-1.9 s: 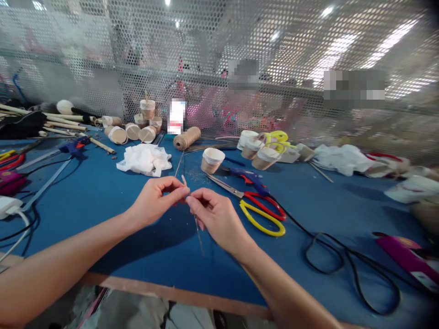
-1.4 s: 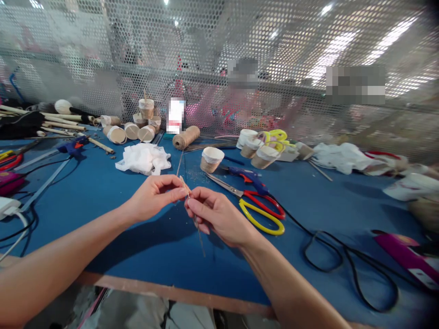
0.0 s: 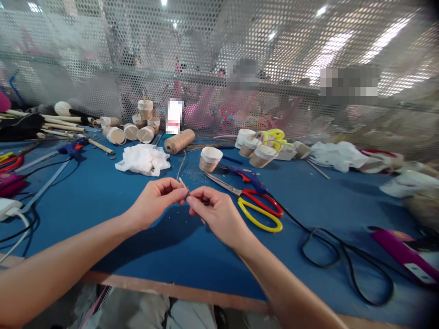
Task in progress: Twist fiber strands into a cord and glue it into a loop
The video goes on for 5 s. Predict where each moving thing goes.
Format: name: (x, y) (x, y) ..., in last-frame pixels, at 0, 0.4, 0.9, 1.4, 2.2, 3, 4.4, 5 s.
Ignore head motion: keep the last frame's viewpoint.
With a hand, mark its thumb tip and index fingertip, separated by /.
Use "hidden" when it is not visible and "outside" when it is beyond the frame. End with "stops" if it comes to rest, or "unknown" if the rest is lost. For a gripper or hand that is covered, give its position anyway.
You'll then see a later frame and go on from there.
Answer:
thin twisted fiber cord: (189, 196) (189, 195) (189, 195) (193, 212) (191, 205) (189, 197) (193, 211) (192, 204)

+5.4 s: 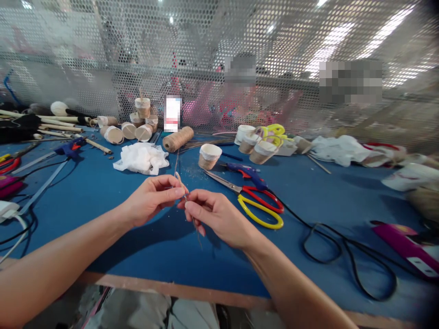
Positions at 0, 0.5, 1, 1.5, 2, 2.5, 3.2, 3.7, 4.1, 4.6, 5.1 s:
thin twisted fiber cord: (189, 206) (191, 207) (187, 197) (187, 209) (187, 208) (188, 202) (186, 197) (187, 201) (185, 198) (185, 205) (182, 203)

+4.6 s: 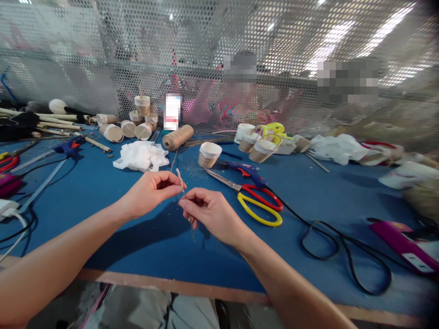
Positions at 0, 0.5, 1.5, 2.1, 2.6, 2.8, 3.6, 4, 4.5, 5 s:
thin twisted fiber cord: (186, 203) (183, 201) (160, 206) (156, 209) (169, 181) (166, 171) (172, 174) (162, 166) (163, 167) (172, 173)
left hand: (184, 189)/(182, 190) (185, 190)/(176, 196) (172, 201)/(170, 203) (174, 203)/(174, 207) (183, 189)/(180, 188) (182, 185)/(180, 186) (182, 187)/(180, 186) (178, 179)/(177, 183) (183, 185)/(177, 189) (181, 187)/(178, 189)
right hand: (179, 201)/(183, 207) (182, 198)/(184, 200) (178, 196)/(180, 201) (182, 193)/(186, 205) (185, 183)/(192, 202) (183, 186)/(184, 196) (182, 189)/(183, 203) (180, 192)/(185, 189) (185, 192)/(187, 198) (185, 191)/(186, 199)

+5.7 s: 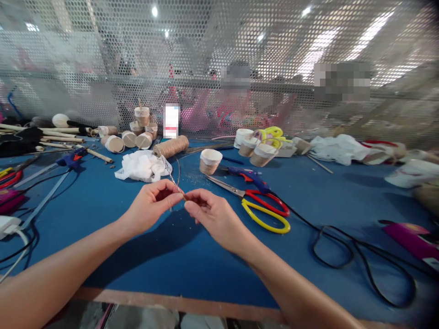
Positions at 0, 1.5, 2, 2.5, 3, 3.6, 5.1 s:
right hand: (183, 203)/(185, 206) (187, 203)/(187, 212) (183, 205)/(187, 208) (188, 205)/(190, 211) (184, 206)/(187, 211) (186, 208)/(187, 215) (186, 204)/(187, 210)

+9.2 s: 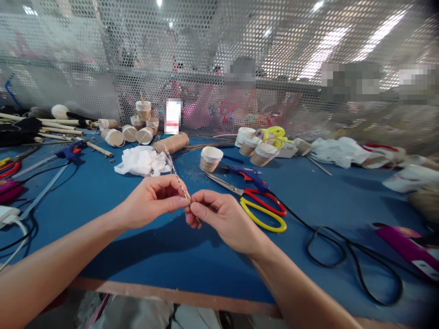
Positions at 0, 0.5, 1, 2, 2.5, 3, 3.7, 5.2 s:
left hand: (191, 201)/(183, 202) (188, 195)/(182, 196) (185, 199)/(180, 200) (185, 198)/(179, 199) (186, 199)/(182, 199) (187, 200)/(182, 200) (182, 192)/(176, 195) (192, 196)/(185, 197)
right hand: (188, 204)/(189, 214) (187, 201)/(188, 207) (185, 205)/(185, 214) (186, 204)/(188, 208) (188, 200)/(188, 207) (186, 200)/(187, 214) (185, 203)/(187, 210) (190, 194)/(189, 210)

